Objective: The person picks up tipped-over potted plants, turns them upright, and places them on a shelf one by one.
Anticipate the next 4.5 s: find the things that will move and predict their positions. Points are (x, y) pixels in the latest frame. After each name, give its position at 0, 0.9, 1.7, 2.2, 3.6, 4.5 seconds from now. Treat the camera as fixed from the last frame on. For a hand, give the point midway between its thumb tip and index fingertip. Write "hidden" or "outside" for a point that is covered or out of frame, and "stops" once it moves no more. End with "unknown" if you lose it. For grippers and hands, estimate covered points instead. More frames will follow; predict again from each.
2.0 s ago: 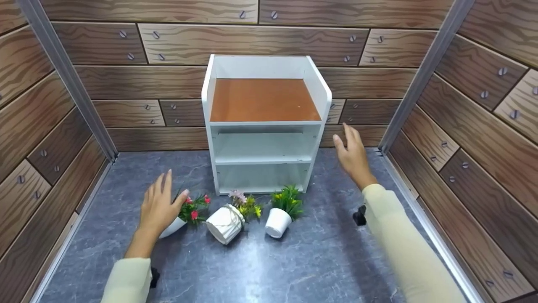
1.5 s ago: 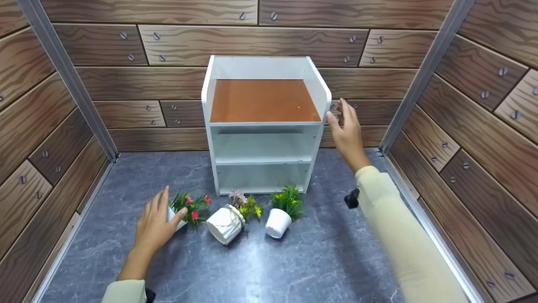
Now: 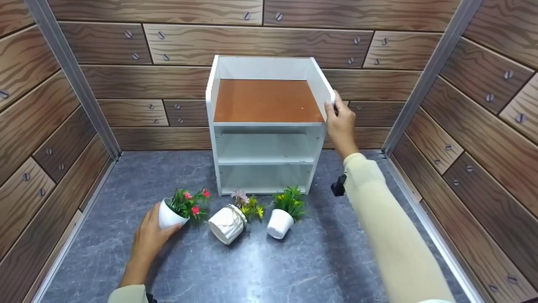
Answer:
red-flowered plant in round white pot: (177, 212) (183, 209) (183, 211) (182, 212) (206, 184) (263, 121)
left hand: (182, 215) (189, 213) (191, 215) (187, 214) (211, 186) (267, 123)

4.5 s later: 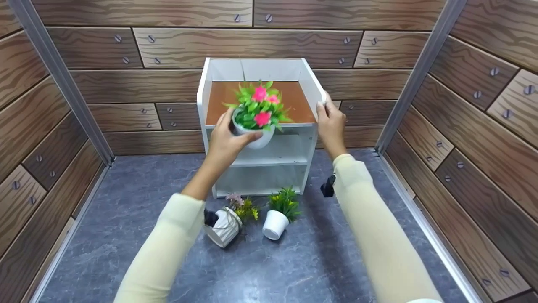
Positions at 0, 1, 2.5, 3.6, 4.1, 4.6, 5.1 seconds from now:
red-flowered plant in round white pot: (255, 123) (292, 95) (299, 89) stops
left hand: (259, 124) (293, 97) (286, 92) (227, 183) (234, 213) (239, 219) (238, 223)

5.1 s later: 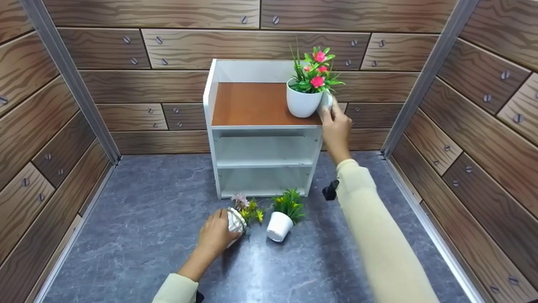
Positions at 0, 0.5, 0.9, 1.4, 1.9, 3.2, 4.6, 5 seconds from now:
pink and yellow daisies in ribbed pot with twine: (237, 220) (237, 221) (234, 222) (220, 223) (217, 224) (242, 220) stops
left hand: (242, 224) (242, 224) (239, 225) (223, 227) (220, 231) (249, 224) stops

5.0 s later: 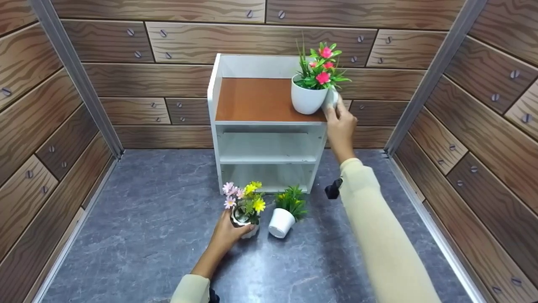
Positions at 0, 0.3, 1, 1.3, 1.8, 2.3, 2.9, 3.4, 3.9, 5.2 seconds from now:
pink and yellow daisies in ribbed pot with twine: (245, 216) (244, 216) (248, 205) (250, 185) (258, 154) (258, 117) (268, 103) (269, 95) (271, 88) (276, 85)
left hand: (254, 218) (252, 219) (255, 210) (257, 191) (266, 161) (267, 126) (276, 108) (277, 102) (278, 94) (280, 88)

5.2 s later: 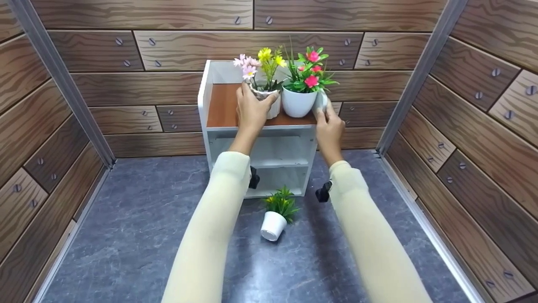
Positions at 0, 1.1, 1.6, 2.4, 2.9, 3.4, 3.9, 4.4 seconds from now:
left hand: (270, 93) (270, 136) (271, 166) (276, 215) (283, 219) (285, 220) (281, 219) (280, 222)

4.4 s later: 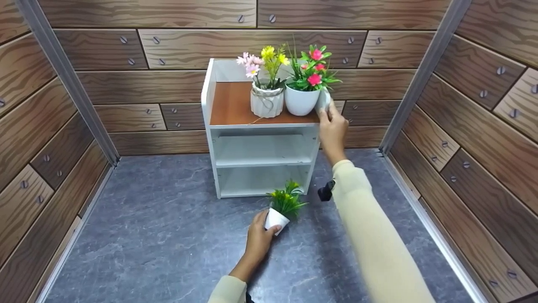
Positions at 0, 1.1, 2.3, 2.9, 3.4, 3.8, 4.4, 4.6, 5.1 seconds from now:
yellow-flowered plant in small white pot: (281, 211) (266, 216) (266, 219) (267, 219) (260, 212) (254, 203) (245, 172) (239, 158) (235, 125)
left hand: (282, 220) (273, 226) (272, 222) (274, 224) (269, 220) (263, 211) (255, 182) (251, 169) (247, 137)

